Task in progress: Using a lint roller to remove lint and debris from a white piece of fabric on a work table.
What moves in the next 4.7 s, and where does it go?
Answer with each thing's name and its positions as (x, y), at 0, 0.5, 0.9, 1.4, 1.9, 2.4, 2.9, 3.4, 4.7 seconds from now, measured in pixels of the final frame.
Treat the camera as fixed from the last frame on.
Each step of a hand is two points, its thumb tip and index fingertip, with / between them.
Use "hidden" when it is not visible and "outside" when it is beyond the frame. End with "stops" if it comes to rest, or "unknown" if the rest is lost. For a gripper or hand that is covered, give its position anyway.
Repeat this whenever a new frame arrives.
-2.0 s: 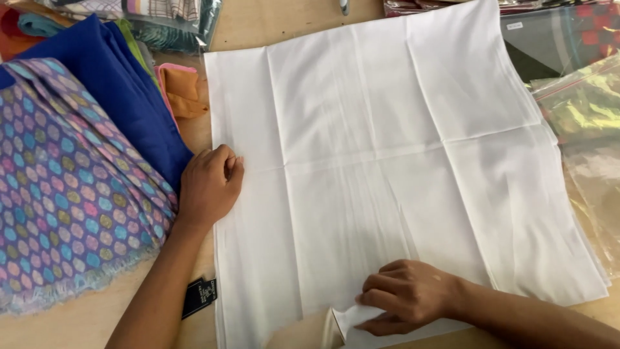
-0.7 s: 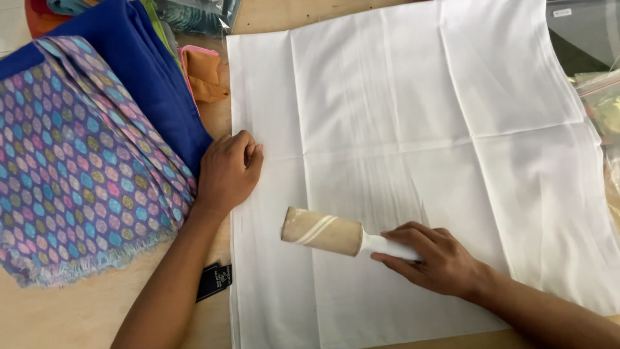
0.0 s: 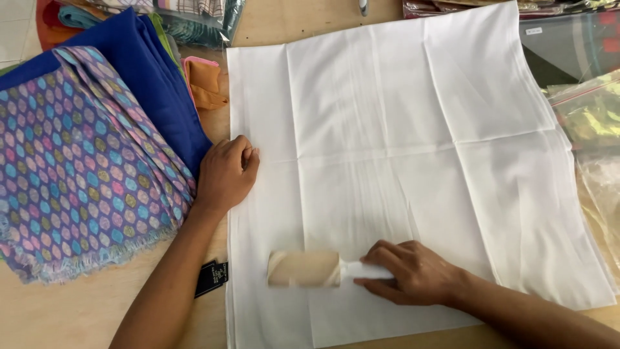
lint roller with white handle: (331, 269) (334, 260) (337, 261) (337, 276) (338, 287) (339, 300) (340, 307) (339, 306) (332, 274)
right hand: (359, 283)/(366, 261) (361, 276)/(370, 254) (367, 278)/(374, 253) (366, 286)/(374, 262) (369, 293)/(373, 267) (369, 300)/(371, 276) (367, 306)/(372, 283) (365, 304)/(370, 280) (358, 287)/(366, 264)

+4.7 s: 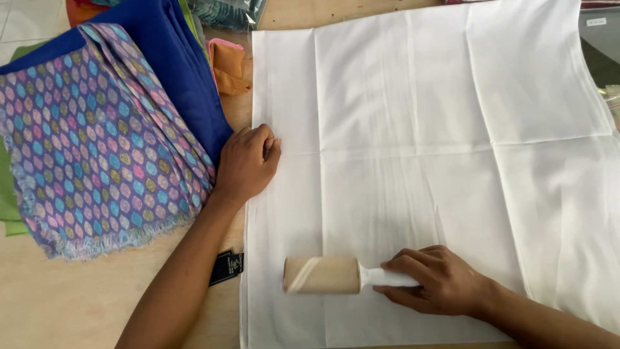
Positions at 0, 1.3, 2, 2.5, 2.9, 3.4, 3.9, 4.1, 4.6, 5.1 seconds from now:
lint roller with white handle: (351, 275) (355, 288) (352, 277) (351, 278) (351, 273) (352, 277) (352, 277) (352, 301) (353, 295) (358, 281)
right hand: (378, 291)/(388, 269) (382, 297)/(388, 272) (380, 293)/(387, 270) (379, 291)/(387, 270) (380, 288)/(386, 265) (379, 291)/(386, 269) (379, 291)/(388, 268) (378, 305)/(386, 281) (380, 300)/(388, 276) (386, 287)/(393, 264)

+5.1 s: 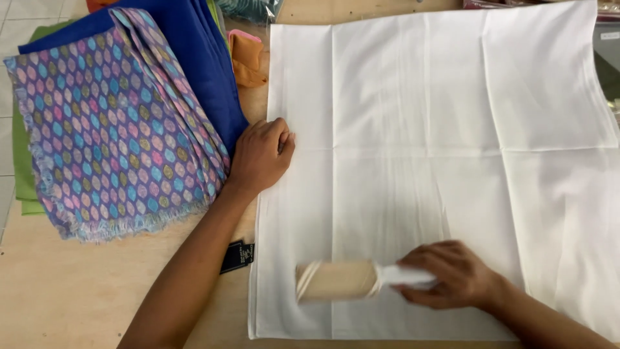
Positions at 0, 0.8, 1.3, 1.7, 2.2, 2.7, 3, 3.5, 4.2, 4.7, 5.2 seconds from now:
lint roller with white handle: (368, 278) (414, 24) (395, 56) (401, 49) (408, 52) (419, 32) (416, 34) (427, 36) (414, 52) (418, 34) (426, 26)
right hand: (396, 286)/(404, 263) (430, 44)/(442, 39) (409, 61)/(424, 48) (419, 53)/(431, 47) (436, 42)/(442, 52) (455, 30)/(459, 51) (453, 29)/(460, 49) (472, 30)/(463, 52) (463, 33)/(455, 57) (464, 27)/(460, 52) (470, 24)/(460, 57)

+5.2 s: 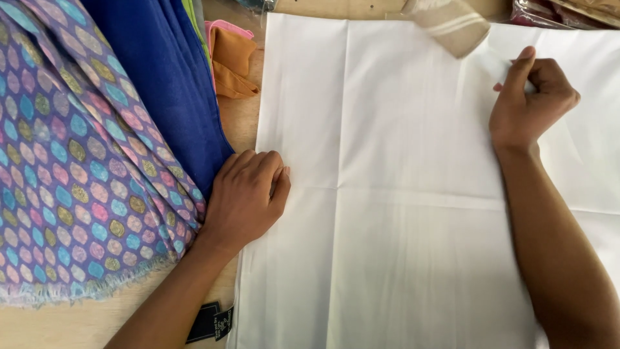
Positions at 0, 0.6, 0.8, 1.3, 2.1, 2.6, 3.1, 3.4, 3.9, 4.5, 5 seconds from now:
lint roller with white handle: (470, 37) (450, 46) (446, 62) (446, 54) (442, 50) (441, 35) (441, 53) (436, 75) (435, 72) (463, 39) (446, 68)
right hand: (530, 47)/(505, 84) (508, 51)/(504, 78) (509, 54)/(504, 84) (516, 52)/(507, 83) (503, 51)/(489, 79) (464, 66)/(490, 63) (483, 58)/(490, 81) (502, 62)/(509, 101) (510, 69)/(515, 106) (532, 59)/(527, 100) (520, 66)/(521, 106)

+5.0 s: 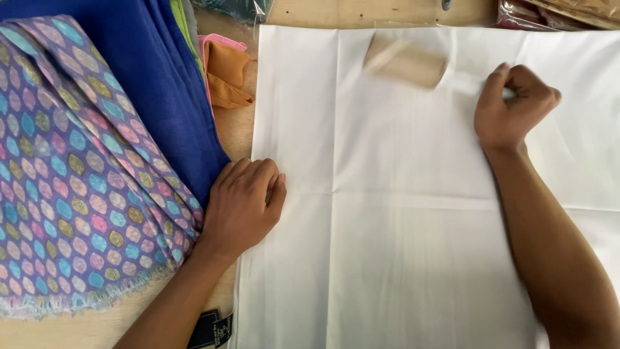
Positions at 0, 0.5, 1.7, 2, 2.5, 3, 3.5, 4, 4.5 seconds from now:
lint roller with white handle: (435, 72) (420, 88) (428, 75) (428, 82) (461, 32) (406, 106) (419, 101) (453, 79) (403, 103)
left hand: (278, 178)/(266, 192) (278, 180)/(265, 193) (279, 181)/(266, 194) (277, 182)/(266, 193) (277, 192)/(262, 204) (281, 192)/(267, 205) stops
right hand: (507, 68)/(510, 107) (496, 71)/(502, 107) (505, 69)/(506, 106) (501, 68)/(506, 109) (502, 69)/(483, 109) (432, 149)/(444, 140) (439, 147)/(450, 133) (455, 138)/(469, 127) (430, 147)/(443, 138)

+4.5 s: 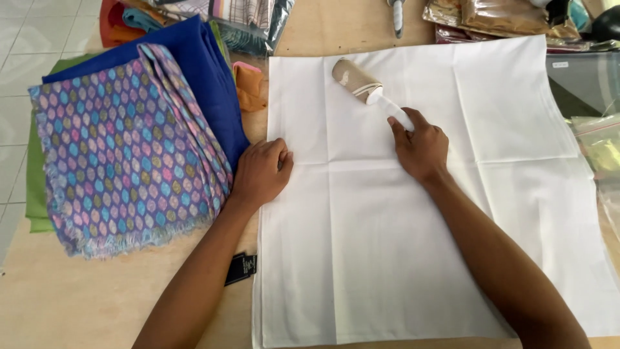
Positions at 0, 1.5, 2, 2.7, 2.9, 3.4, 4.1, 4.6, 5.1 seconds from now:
lint roller with white handle: (371, 92) (373, 89) (390, 83) (387, 82) (379, 93) (382, 89) (392, 83) stops
right hand: (394, 119)/(404, 115) (396, 116)/(404, 110) (406, 111)/(411, 109) (406, 112)/(410, 109) (404, 113)/(408, 111) (401, 114)/(406, 111) (409, 111)/(413, 108) stops

